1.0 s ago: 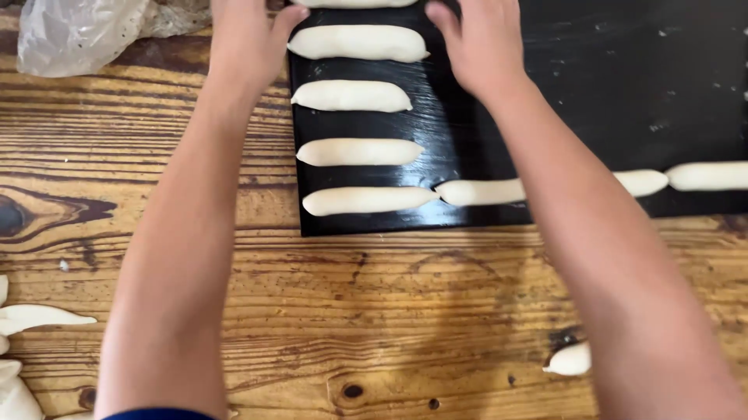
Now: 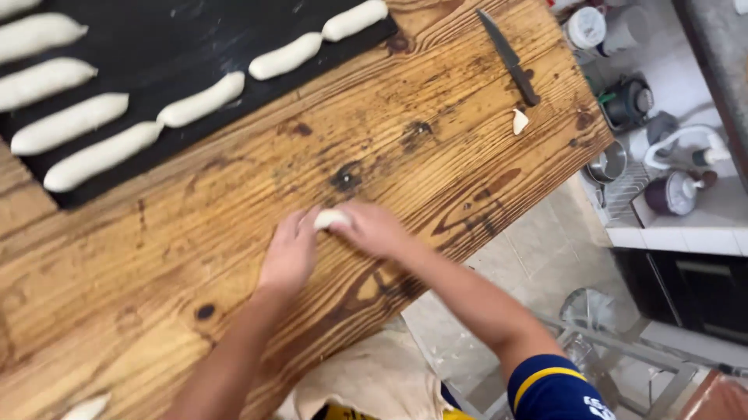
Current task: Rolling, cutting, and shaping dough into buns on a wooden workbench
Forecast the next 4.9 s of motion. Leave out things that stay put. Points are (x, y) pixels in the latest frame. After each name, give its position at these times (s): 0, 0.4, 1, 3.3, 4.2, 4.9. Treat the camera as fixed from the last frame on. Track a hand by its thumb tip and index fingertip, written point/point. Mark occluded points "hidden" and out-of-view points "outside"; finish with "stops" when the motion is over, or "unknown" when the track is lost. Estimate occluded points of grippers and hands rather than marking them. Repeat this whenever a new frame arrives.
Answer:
hand-rolled dough log: (332, 218) (322, 241) (308, 273) hidden hidden hidden
white dough log: (14, 5) (14, 5) (14, 5) outside outside outside
left hand: (315, 234)/(316, 209) (313, 221)/(280, 189) (298, 294)/(287, 277) unknown
right hand: (332, 228)/(332, 214) (296, 220)/(290, 183) (325, 272)/(312, 255) (45, 1)/outside (57, 23)/(40, 3) (78, 76)/(36, 51)

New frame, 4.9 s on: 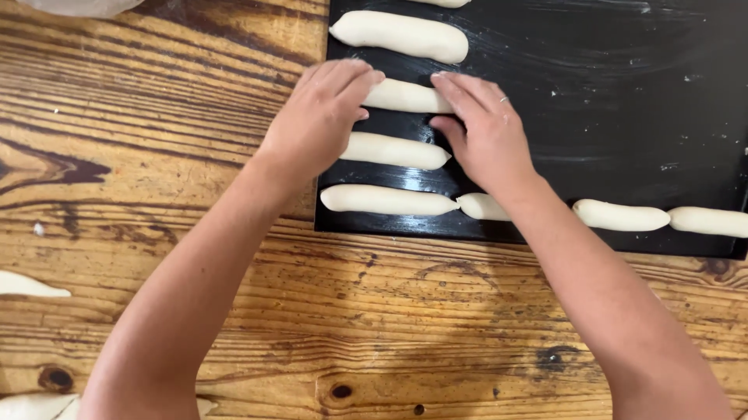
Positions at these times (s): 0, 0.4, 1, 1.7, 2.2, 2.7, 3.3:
left hand: (362, 108)/(379, 69) (357, 95)/(379, 90) (372, 163)/(371, 128) (358, 107)/(372, 86) (351, 86)/(369, 73) (367, 162)/(363, 143) (405, 155)/(393, 87)
right hand: (436, 115)/(433, 78) (439, 110)/(429, 88) (411, 169)/(416, 129) (421, 112)/(423, 87) (428, 99)/(427, 76) (419, 165)/(420, 145) (419, 149)/(434, 94)

